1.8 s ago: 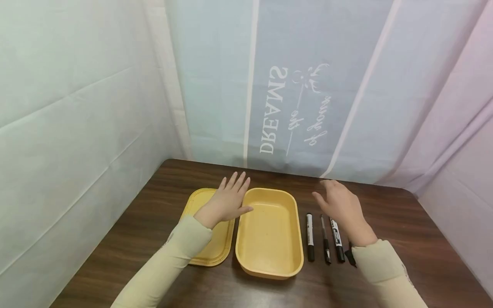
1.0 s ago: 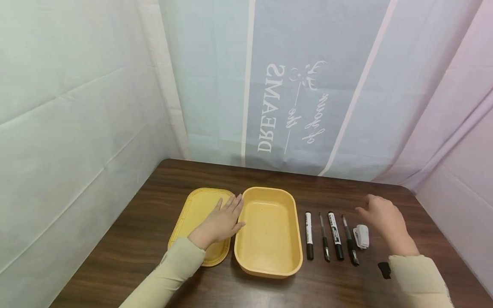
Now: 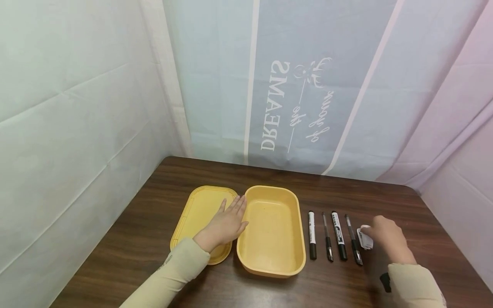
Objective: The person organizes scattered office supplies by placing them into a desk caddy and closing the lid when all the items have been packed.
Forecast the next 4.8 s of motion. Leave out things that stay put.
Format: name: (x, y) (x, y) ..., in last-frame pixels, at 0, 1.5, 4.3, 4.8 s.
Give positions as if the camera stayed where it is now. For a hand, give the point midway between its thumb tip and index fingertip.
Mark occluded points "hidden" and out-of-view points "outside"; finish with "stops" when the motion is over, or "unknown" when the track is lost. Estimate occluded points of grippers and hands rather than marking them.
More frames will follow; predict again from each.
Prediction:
small white stapler: (365, 238) (370, 238) hidden (306, 193)

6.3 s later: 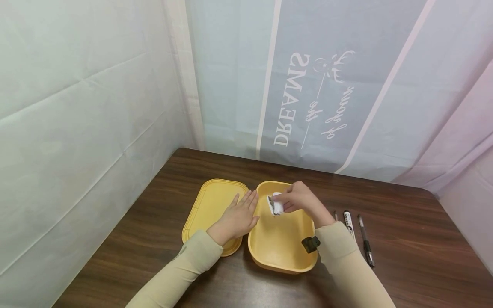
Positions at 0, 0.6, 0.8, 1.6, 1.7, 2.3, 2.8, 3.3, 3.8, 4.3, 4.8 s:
small white stapler: (275, 204) (268, 216) stops
right hand: (281, 204) (270, 213) (269, 214) (266, 217) (265, 217) (271, 211) (273, 203) (282, 194) (304, 185) (329, 185) (351, 190)

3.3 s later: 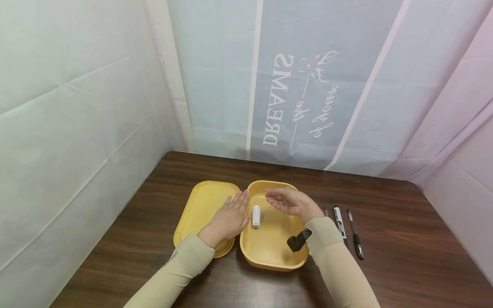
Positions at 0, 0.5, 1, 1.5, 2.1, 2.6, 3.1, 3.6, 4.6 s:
right hand: (271, 194) (291, 185) (316, 184) (337, 189) (349, 197) (355, 211) (363, 218) (360, 224) (360, 225)

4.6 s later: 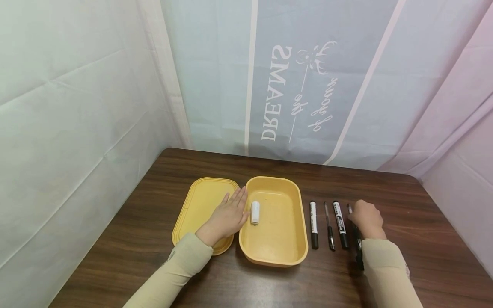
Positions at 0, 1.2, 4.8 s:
clear gel pen with black grip: (355, 229) (356, 229) (370, 220)
right hand: (361, 220) (363, 224) (377, 211)

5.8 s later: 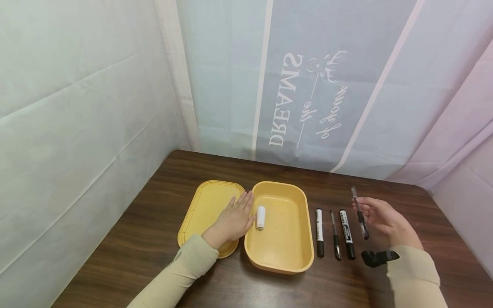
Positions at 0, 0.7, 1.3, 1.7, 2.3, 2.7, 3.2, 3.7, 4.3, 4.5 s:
clear gel pen with black grip: (360, 213) (329, 211) (307, 212) (295, 212) (280, 215) (275, 221) (272, 226) stops
right hand: (363, 203) (333, 199) (307, 200) (295, 202) (284, 207) (280, 212) (277, 217) stops

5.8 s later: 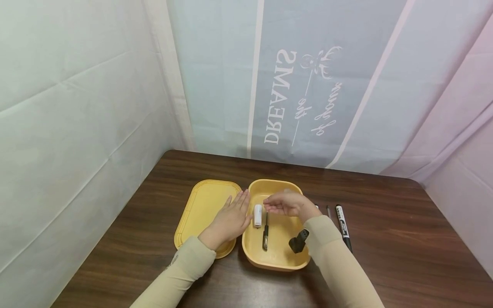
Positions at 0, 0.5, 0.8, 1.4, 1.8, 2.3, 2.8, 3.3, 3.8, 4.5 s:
right hand: (268, 204) (275, 201) (283, 200) (304, 200) (311, 210) (335, 215) (346, 215) (355, 223) (349, 223) (346, 223)

